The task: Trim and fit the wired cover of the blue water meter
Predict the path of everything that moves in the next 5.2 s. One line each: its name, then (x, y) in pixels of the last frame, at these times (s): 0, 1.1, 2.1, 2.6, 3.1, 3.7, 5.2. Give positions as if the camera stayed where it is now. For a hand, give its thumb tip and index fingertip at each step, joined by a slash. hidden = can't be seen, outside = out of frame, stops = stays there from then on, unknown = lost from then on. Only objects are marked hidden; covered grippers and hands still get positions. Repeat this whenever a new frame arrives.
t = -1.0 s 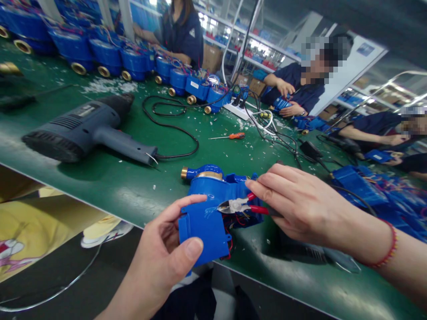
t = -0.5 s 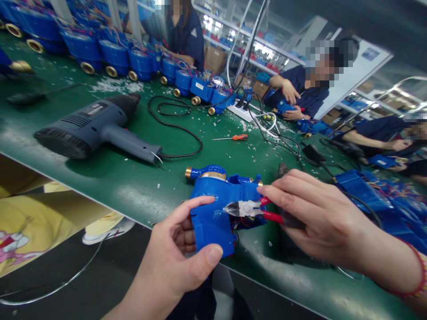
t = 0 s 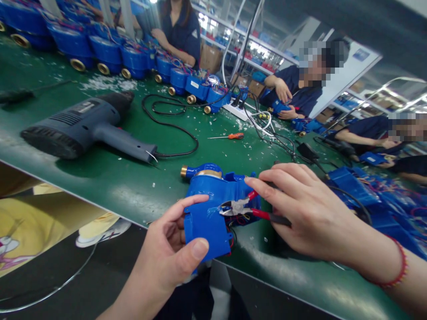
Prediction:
red-handled cutting pliers: (252, 208) (255, 205) (249, 209) (249, 210) (253, 216) (272, 255) (246, 212)
left hand: (218, 238)/(206, 200) (221, 237)/(206, 202) (218, 231)/(205, 200) (220, 234)/(207, 201) (226, 242)/(210, 203) (222, 241)/(206, 201) (215, 237)/(209, 201)
right hand: (272, 204)/(248, 183) (269, 205)/(250, 191) (268, 203)/(238, 188) (268, 201)/(244, 193) (271, 210)/(250, 200) (296, 243)/(260, 225) (261, 196)/(244, 196)

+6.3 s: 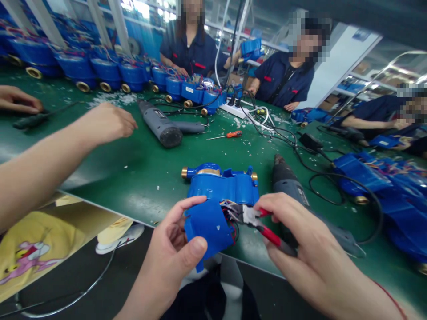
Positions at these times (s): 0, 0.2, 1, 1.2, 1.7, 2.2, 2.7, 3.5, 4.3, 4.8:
red-handled cutting pliers: (260, 222) (243, 227) (250, 255) (250, 254) (256, 208) (249, 201) (249, 202) (247, 198) (271, 178) (239, 275)
blue wired meter cover: (209, 229) (211, 234) (204, 236) (206, 237) (205, 232) (204, 223) (206, 222) (205, 222) (200, 230) (210, 240)
left hand: (209, 234)/(202, 200) (214, 243)/(203, 204) (196, 239)/(195, 227) (200, 242)/(200, 250) (212, 242)/(189, 205) (207, 232)/(196, 196) (211, 235)/(198, 196) (211, 237)/(200, 197) (198, 242)/(191, 210) (213, 234)/(206, 222)
right hand: (275, 235)/(252, 215) (257, 241)/(230, 218) (266, 257)/(245, 240) (267, 256)/(247, 235) (272, 206)/(251, 194) (262, 196)/(241, 190) (262, 196)/(244, 194) (262, 194)/(238, 186) (268, 191)/(253, 173) (243, 270)/(226, 253)

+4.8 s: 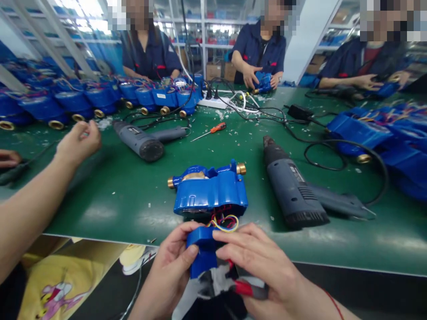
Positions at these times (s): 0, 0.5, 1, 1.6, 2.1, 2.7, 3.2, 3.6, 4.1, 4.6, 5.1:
red-handled cutting pliers: (235, 279) (248, 264) (257, 258) (245, 261) (248, 254) (249, 253) (251, 252) (244, 260) (249, 253) (245, 249) (242, 256)
blue wired meter cover: (204, 248) (213, 246) (217, 243) (220, 241) (223, 239) stops
left hand: (205, 242)/(200, 229) (205, 238)/(197, 228) (209, 218)/(201, 236) (216, 225)/(200, 236) (206, 224)/(206, 239) (209, 224)/(209, 245) (208, 225)/(209, 244) (208, 227)/(209, 246) (207, 227)/(211, 243) (208, 229)/(212, 247) (207, 230)/(212, 246)
right hand: (241, 271)/(216, 260) (261, 258)/(241, 241) (267, 262)/(250, 237) (268, 277)/(243, 234) (271, 272)/(248, 235) (270, 263)/(246, 236) (275, 264)/(249, 235) (265, 262)/(246, 239) (277, 273)/(248, 238) (270, 273)/(242, 240) (268, 272)/(240, 240)

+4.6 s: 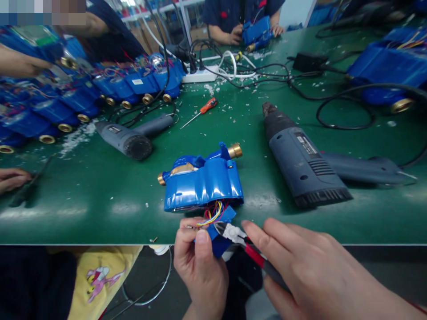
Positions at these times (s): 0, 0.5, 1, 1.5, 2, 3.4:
red-handled cutting pliers: (246, 243) (243, 251) (245, 248) (245, 247) (244, 248) (244, 252)
left hand: (200, 229)/(209, 245) (199, 230)/(209, 244) (199, 229)/(209, 243) (199, 230)/(208, 242) (199, 230)/(209, 243) (219, 238)/(207, 236)

